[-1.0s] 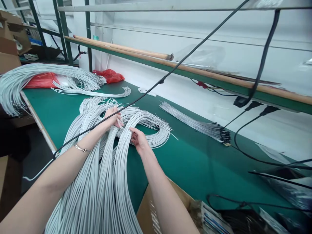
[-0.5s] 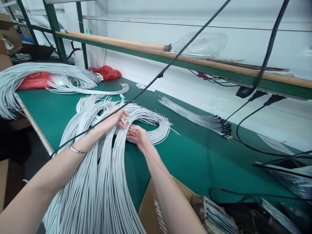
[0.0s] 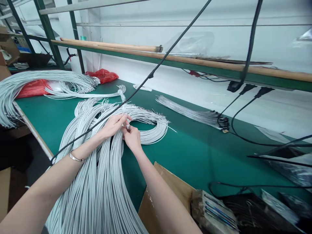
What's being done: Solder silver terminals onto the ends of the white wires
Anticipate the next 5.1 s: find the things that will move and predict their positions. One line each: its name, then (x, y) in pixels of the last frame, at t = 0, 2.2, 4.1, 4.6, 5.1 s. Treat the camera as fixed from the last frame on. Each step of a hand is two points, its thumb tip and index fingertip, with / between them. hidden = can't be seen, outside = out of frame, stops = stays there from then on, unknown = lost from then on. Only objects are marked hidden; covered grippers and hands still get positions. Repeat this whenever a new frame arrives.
bundle of long white wires: (116, 150) (116, 157) stops
clear plastic tie strip: (127, 124) (137, 149) (127, 160) (115, 144) (118, 142)
left hand: (131, 119)/(131, 119) (124, 125)/(122, 122) (108, 152)/(106, 148) (110, 144)/(109, 140) (121, 144)/(121, 137)
right hand: (121, 126)/(122, 125) (142, 151)/(143, 149) (131, 163)/(135, 157) (114, 144)/(115, 141) (111, 144)/(112, 141)

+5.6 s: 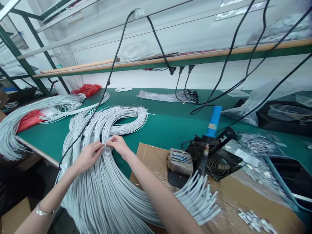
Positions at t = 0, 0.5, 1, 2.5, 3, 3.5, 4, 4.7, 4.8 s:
clear plastic tie strip: (106, 145) (101, 139) (107, 137) (114, 138) (109, 141) (106, 142) (106, 145) (109, 140) (111, 140)
left hand: (106, 148)/(104, 149) (104, 140)/(101, 142) (105, 139)/(104, 142) (110, 140)/(111, 136) (108, 144)/(109, 140) (108, 143)/(109, 137) (105, 148)/(105, 142) (111, 143)/(113, 138) (112, 144)/(113, 139)
right hand: (103, 141)/(104, 139) (102, 140)/(101, 138) (104, 144)/(105, 141) (110, 137)/(109, 137) (107, 140)/(107, 139) (106, 144)/(106, 143) stops

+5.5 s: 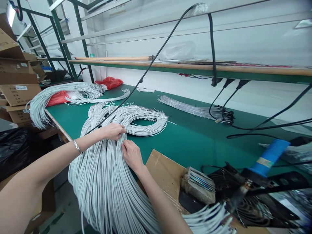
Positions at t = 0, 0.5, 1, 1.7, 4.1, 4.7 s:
clear plastic tie strip: (123, 137) (124, 138) (130, 140) stops
left hand: (123, 139)/(125, 135) (124, 138)/(125, 134) (130, 122)/(129, 117) (139, 113)/(136, 109) (137, 128)/(137, 124) (136, 125)/(135, 120)
right hand: (119, 145)/(121, 142) (118, 149)/(120, 146) (117, 151)/(121, 150) (117, 151)/(121, 151) (159, 123)/(163, 124) (143, 128)/(150, 124)

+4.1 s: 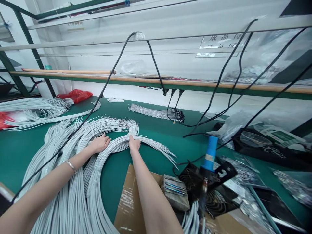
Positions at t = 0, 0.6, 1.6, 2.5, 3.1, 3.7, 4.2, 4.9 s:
bundle of long white wires: (96, 174) (94, 171) (94, 179) (107, 181) (117, 175) (143, 168) stops
left hand: (110, 145)/(109, 140) (107, 142)/(106, 136) (105, 152)/(104, 146) outside outside outside outside outside
right hand: (131, 134)/(134, 135) (115, 145)/(121, 138) outside outside outside/(300, 232) (231, 172)/(237, 175) (239, 172)/(251, 178) (238, 181)/(241, 178)

